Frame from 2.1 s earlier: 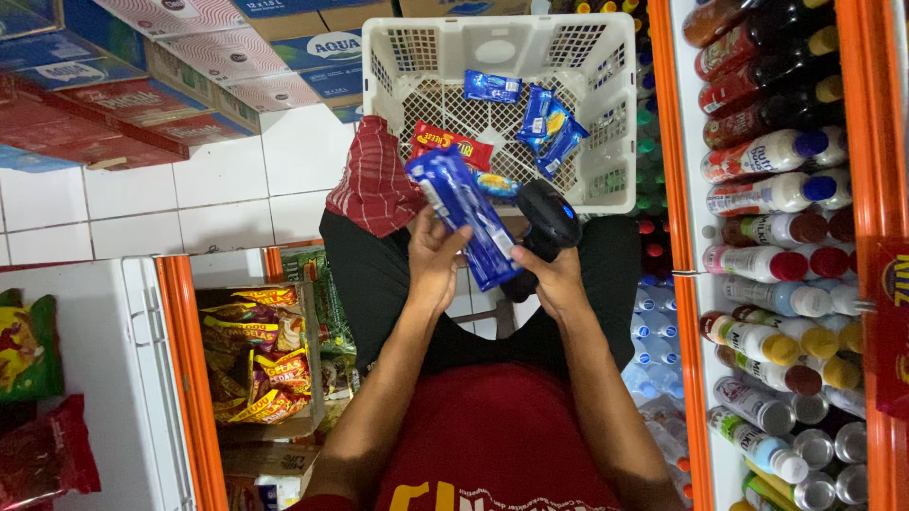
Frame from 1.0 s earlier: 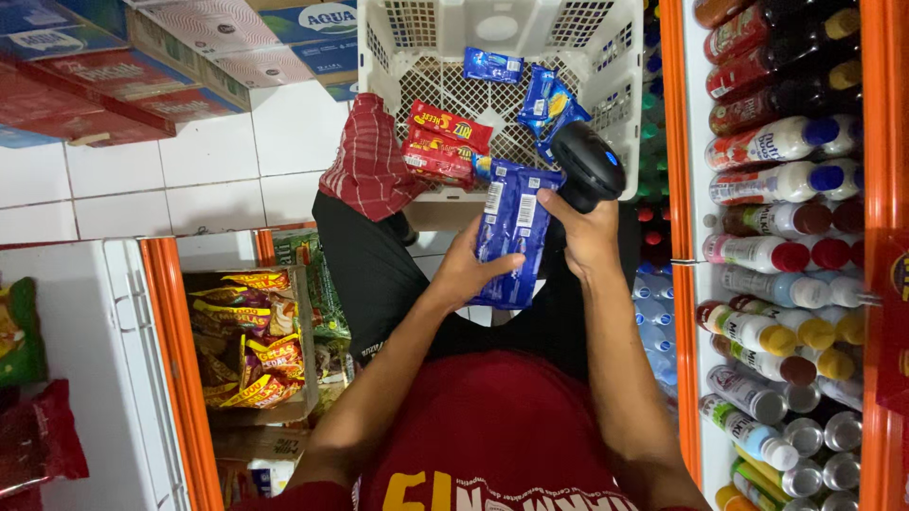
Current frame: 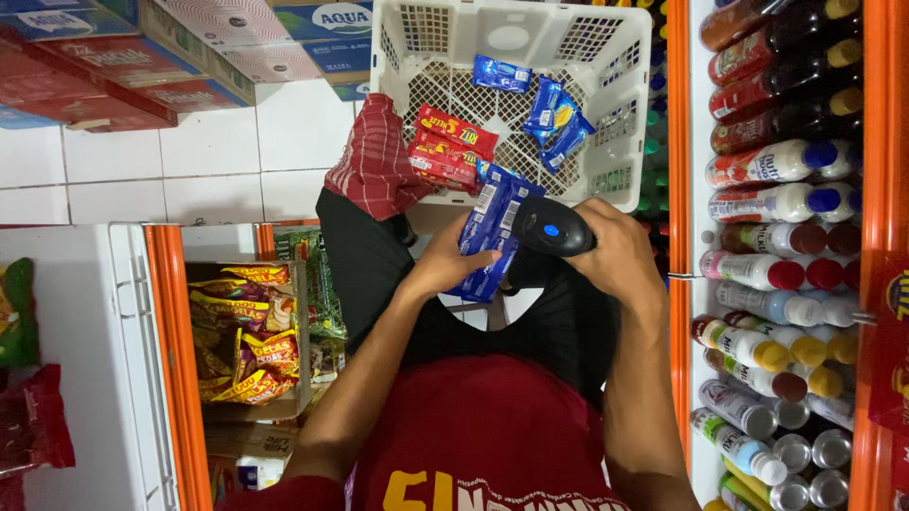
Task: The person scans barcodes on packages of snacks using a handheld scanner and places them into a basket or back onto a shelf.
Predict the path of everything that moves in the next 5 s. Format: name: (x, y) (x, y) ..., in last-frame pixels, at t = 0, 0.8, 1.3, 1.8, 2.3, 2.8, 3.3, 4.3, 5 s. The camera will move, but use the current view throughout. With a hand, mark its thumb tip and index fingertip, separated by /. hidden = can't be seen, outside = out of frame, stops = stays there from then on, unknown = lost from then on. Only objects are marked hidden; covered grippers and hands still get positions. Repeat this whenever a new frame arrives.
black handheld barcode scanner: (551, 230) (575, 199) (579, 201) (584, 208) (594, 207) (636, 187) (894, 5) outside outside
blue and pink Oreo pack: (480, 227) (487, 218) (501, 206) (514, 231) (465, 210) (515, 166) outside outside outside
blue and pink Oreo pack: (504, 238) (515, 224) (524, 212) (542, 234) (540, 224) (577, 195) outside outside outside
left hand: (501, 254)/(493, 222) (510, 243)/(501, 212) (521, 232)/(519, 201) (529, 238)/(549, 228) (480, 219)/(473, 194) (522, 176)/(531, 151) (755, 10)/outside outside outside
right hand: (556, 244)/(564, 218) (545, 218)/(550, 205) (539, 220)/(555, 198) (548, 243)/(549, 208) (555, 231)/(563, 205) (588, 210)/(611, 180) (813, 24)/outside outside outside

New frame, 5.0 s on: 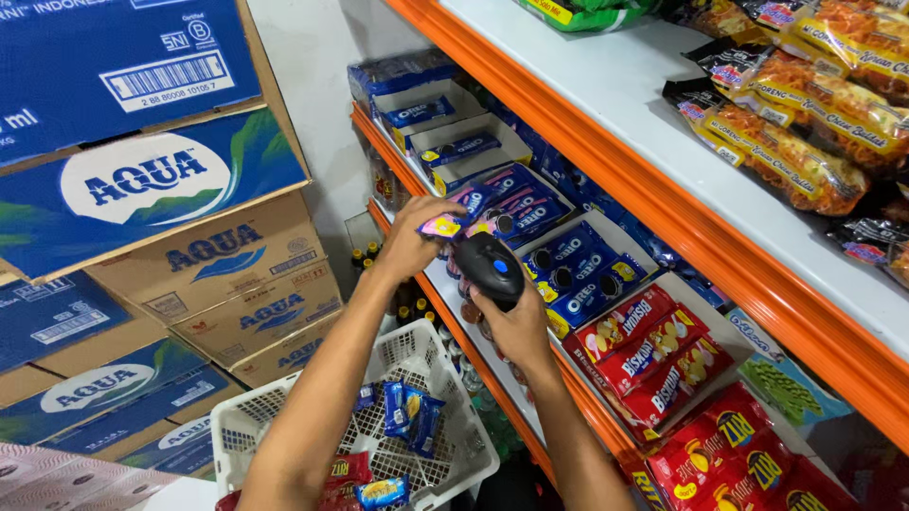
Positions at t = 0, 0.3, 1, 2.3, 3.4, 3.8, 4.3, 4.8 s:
black handheld barcode scanner: (489, 270) (470, 266) (455, 264) (434, 283) (426, 442) (424, 441) (431, 446) (400, 492)
blue and pink Oreo pack: (469, 207) (473, 207) (489, 193) (489, 194) hidden hidden hidden hidden
red Ritz cracker pack: hidden hidden hidden hidden (326, 494) (328, 494) (292, 481) outside
red Ritz cracker pack: (348, 467) (348, 467) (348, 467) (348, 467) (348, 467) (348, 455) (360, 437) (414, 505)
left hand: (444, 241)/(461, 210) (438, 203)/(448, 189) (481, 216)/(479, 202) (460, 221)/(462, 213) outside/(327, 490) outside/(325, 474) (320, 503)/(299, 480) outside
right hand: (474, 287)/(483, 265) (461, 292)/(489, 241) (469, 294)/(478, 255) (463, 308)/(451, 279) (425, 456)/(421, 450) (423, 457)/(418, 450) (419, 472)/(422, 458) outside/(382, 509)

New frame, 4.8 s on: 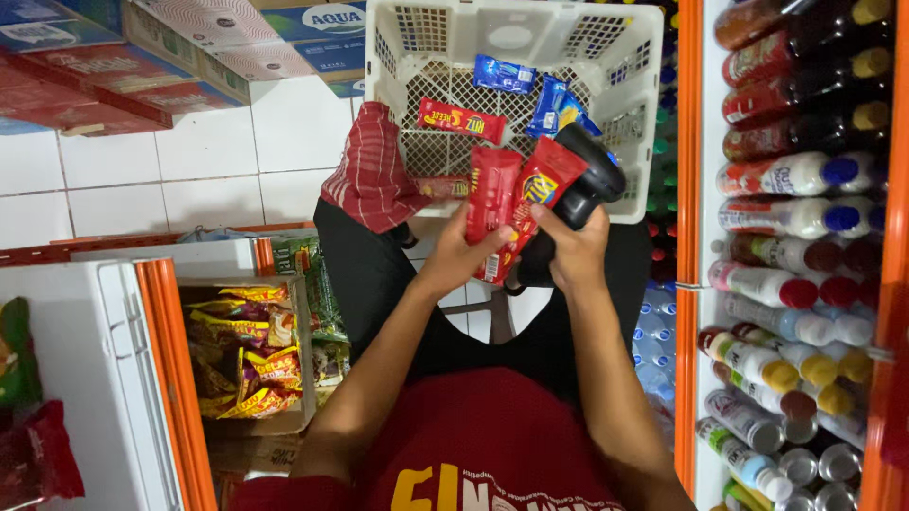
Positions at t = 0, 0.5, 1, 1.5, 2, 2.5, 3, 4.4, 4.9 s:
black handheld barcode scanner: (587, 173) (558, 208) (567, 219) (605, 214) (577, 212) (585, 212) (552, 238) (624, 199) (552, 241)
red Ritz cracker pack: (491, 196) (471, 225) (471, 246) (465, 239) (469, 232) (442, 233) (423, 218) (449, 214) (449, 213)
red Ritz cracker pack: (531, 203) (497, 226) (508, 246) (543, 234) (517, 240) (458, 203) (429, 184) (453, 183) (454, 180)
left hand: (504, 232)/(501, 206) (515, 265)/(512, 242) (496, 267)/(499, 249) (452, 230)/(469, 219) (503, 258)/(501, 241) (447, 228)/(434, 202) (425, 209)/(414, 183) (456, 212)/(442, 199) (457, 212)/(442, 200)
right hand: (533, 208)/(556, 180) (528, 243)/(540, 221) (521, 260)/(537, 236) (555, 245)/(574, 214) (535, 251)/(554, 220) (542, 240)/(553, 228) (530, 265)/(524, 261) (594, 215)/(588, 208) (534, 269)/(533, 266)

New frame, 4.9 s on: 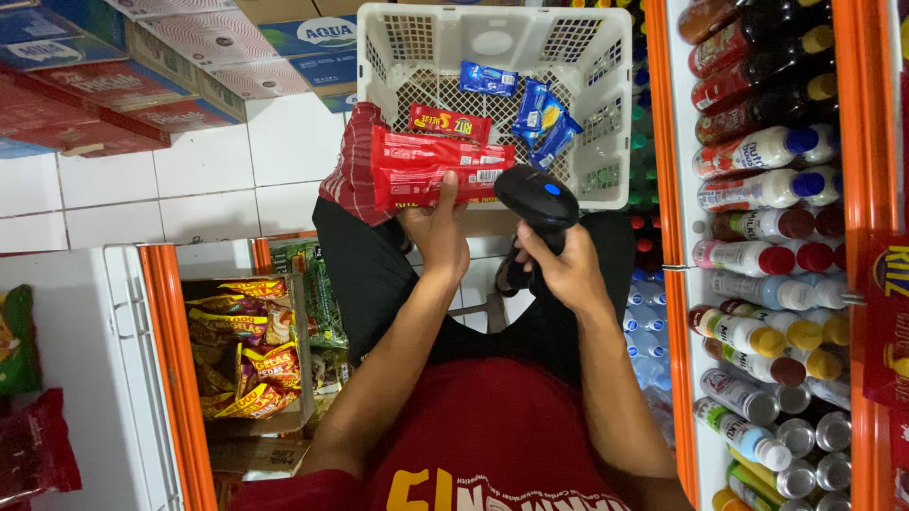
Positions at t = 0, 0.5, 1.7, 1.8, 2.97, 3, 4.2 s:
black handheld barcode scanner: (537, 203) (607, 202) outside outside outside outside (554, 166)
red Ritz cracker pack: (440, 185) (513, 198) outside outside outside outside hidden
red Ritz cracker pack: (443, 153) (541, 208) outside outside outside outside hidden
left hand: (448, 182)/(434, 174) (532, 223)/(504, 181) outside outside outside outside (465, 169)/(450, 177)
right hand: (521, 230)/(521, 229) (551, 232)/(577, 204) outside outside (876, 379)/outside (880, 381)/outside (536, 182)/(548, 170)

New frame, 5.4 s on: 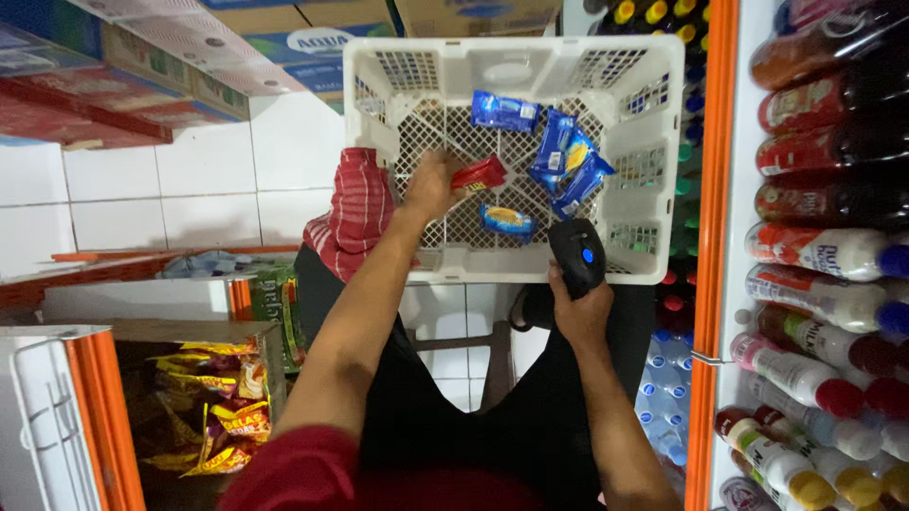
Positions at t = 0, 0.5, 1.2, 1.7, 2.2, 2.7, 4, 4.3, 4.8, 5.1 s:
black handheld barcode scanner: (577, 257) (565, 292) (559, 387) (589, 401) (526, 411) (594, 372) (563, 429) (612, 423) (627, 412) (713, 423)
pair of red Ritz cracker packs: (476, 176) (418, 309) (461, 368) (408, 325) (405, 324) (434, 356) (399, 301) (491, 380) (528, 379) (548, 402)
left hand: (468, 192)/(462, 171) (427, 293)/(432, 262) (467, 370)/(468, 341) (400, 335)/(387, 298) (402, 337)/(388, 299) (429, 360)/(416, 318) (385, 315)/(364, 277) (490, 398)/(482, 345) (511, 388)/(507, 322) (577, 476)/(582, 440)
right hand: (551, 269)/(558, 259) (535, 310)/(548, 297) (499, 417)/(523, 374) (543, 421)/(545, 396) (486, 441)/(488, 410) (513, 400)/(548, 358) (516, 453)/(527, 409) (536, 462)/(582, 392) (554, 450)/(594, 392) (638, 428)/(647, 399)

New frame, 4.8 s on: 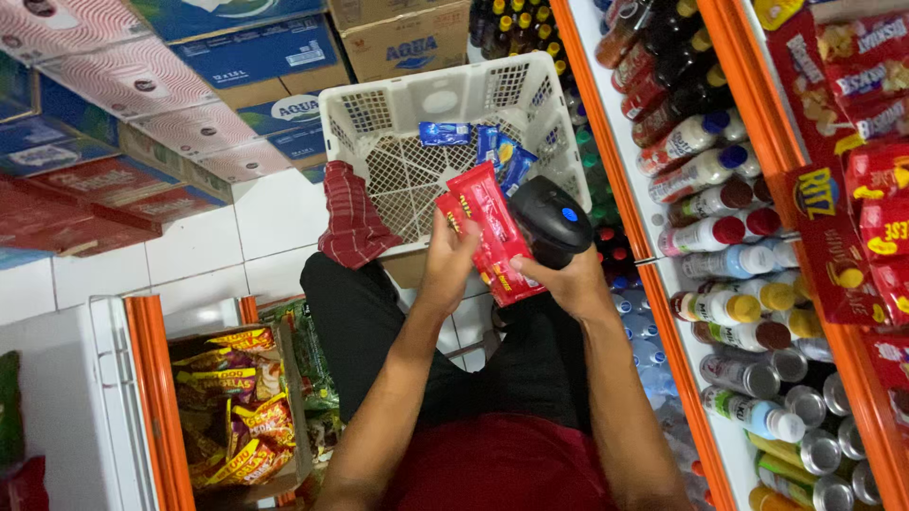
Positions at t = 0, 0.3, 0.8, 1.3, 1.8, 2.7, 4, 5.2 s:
black handheld barcode scanner: (550, 221) (604, 215) (695, 239) outside outside outside (555, 214) (526, 215)
pair of red Ritz cracker packs: (490, 234) (503, 237) (585, 283) (761, 212) (863, 207) (874, 167) (861, 226) hidden
small blue and yellow snack packet: hidden (476, 203) (476, 203) (476, 203) (476, 203) (476, 203) (476, 203) (482, 162)
left hand: (476, 226)/(466, 195) (522, 247)/(515, 216) (585, 322)/(615, 319) (701, 289)/(753, 231) (869, 220)/outside (852, 178)/(883, 146) (486, 229)/(478, 204) (485, 173)/(487, 162)
right hand: (515, 264)/(529, 220) (562, 234)/(566, 222) (643, 257)/(652, 226) (901, 243)/outside outside (845, 222)/outside (542, 234)/(566, 212) (514, 227)/(517, 222)

